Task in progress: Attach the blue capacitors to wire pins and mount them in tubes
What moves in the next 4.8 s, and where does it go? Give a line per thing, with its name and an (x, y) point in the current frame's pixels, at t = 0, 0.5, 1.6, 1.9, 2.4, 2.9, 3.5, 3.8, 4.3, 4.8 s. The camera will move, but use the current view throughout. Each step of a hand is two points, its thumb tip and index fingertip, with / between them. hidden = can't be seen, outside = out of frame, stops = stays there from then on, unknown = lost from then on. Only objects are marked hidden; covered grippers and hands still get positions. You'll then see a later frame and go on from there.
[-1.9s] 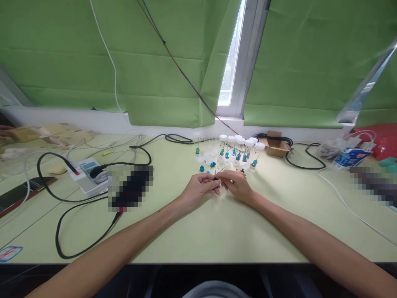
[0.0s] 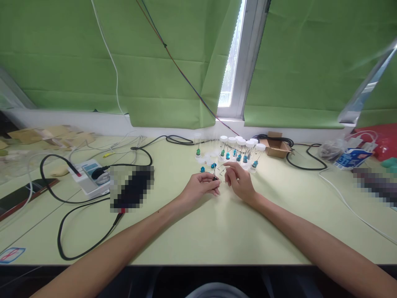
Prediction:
right hand: (229, 169)/(223, 167) (234, 161)/(232, 164) (238, 163)/(236, 167) (237, 170)/(233, 172) (236, 173)/(236, 175) (236, 173)/(235, 174) (236, 172)/(236, 174) (235, 172)/(236, 174) (241, 172)/(236, 173) (237, 168)/(235, 168)

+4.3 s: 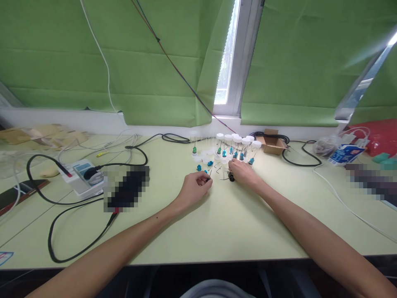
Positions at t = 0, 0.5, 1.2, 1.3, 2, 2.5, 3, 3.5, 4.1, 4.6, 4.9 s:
small white sleeve tube: hidden hidden (216, 169) (215, 169) (212, 178) (211, 175) (210, 176) (209, 177) (208, 177) stops
left hand: (213, 181)/(211, 183) (211, 181)/(211, 184) (207, 179)/(208, 181) (207, 179)/(207, 181) (206, 178)/(206, 181) (204, 178)/(204, 183) (204, 179)/(204, 183) (204, 181)/(204, 185) (205, 181)/(207, 186) stops
right hand: (237, 170)/(232, 171) (233, 166)/(231, 166) (217, 165)/(220, 170) (217, 166)/(219, 170) (212, 175)/(213, 177) (213, 176)/(212, 172) (212, 174)/(213, 175) (212, 174)/(214, 174) (210, 176)/(213, 178) (209, 179)/(210, 182) (209, 181)/(209, 184)

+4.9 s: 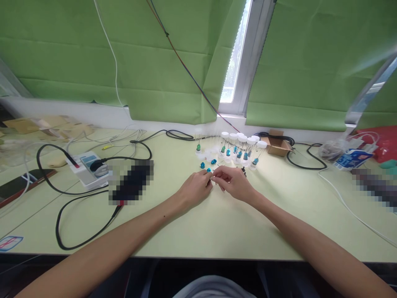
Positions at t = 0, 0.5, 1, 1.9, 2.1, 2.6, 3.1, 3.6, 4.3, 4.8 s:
small black component with wire leads: (208, 181) (208, 181) (205, 177) (205, 171) (205, 171) (208, 169) stops
small white sleeve tube: (212, 177) (211, 177) (211, 175) (213, 172) (213, 172) (215, 169) (217, 168) (216, 166) (216, 166) (216, 172)
left hand: (207, 181)/(214, 181) (207, 180)/(210, 183) (207, 178)/(207, 183) (210, 172)/(210, 174) (211, 172)/(210, 175) (215, 172)/(212, 173) (216, 171)/(217, 168) (216, 170)/(217, 168) (215, 170)/(214, 170) (215, 173)/(213, 171)
right hand: (213, 179)/(213, 181) (212, 176)/(214, 179) (213, 174)/(214, 177) (217, 172)/(216, 174) (217, 172)/(216, 174) (219, 169)/(218, 174) (221, 167)/(220, 172) (223, 167)/(218, 168) (222, 167)/(219, 169) (220, 172)/(217, 173)

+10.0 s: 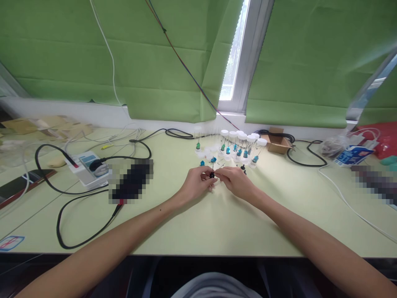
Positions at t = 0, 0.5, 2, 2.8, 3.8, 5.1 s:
small black component with wire leads: (212, 175) (212, 174) (207, 166) (210, 167) (207, 165) (206, 166)
left hand: (220, 179)/(217, 177) (218, 178)/(216, 177) (214, 167)/(214, 171) stops
right hand: (220, 174)/(214, 179) (217, 173)/(218, 176) (221, 164)/(222, 166) (223, 163)/(223, 170) (223, 164)/(223, 170) (222, 166)/(219, 165)

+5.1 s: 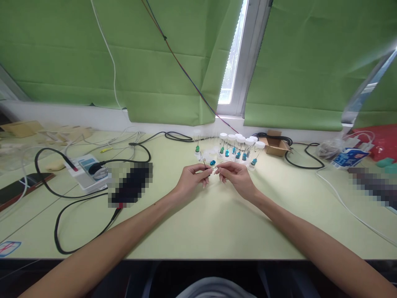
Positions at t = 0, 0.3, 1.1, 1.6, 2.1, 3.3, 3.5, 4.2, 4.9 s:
right hand: (221, 169)/(218, 168) (222, 167)/(221, 174) (221, 168)/(220, 166) (222, 167)/(222, 175) (220, 168)/(219, 169) (223, 165)/(221, 169) (221, 168)/(219, 165) (221, 167)/(223, 176) (222, 169)/(217, 169)

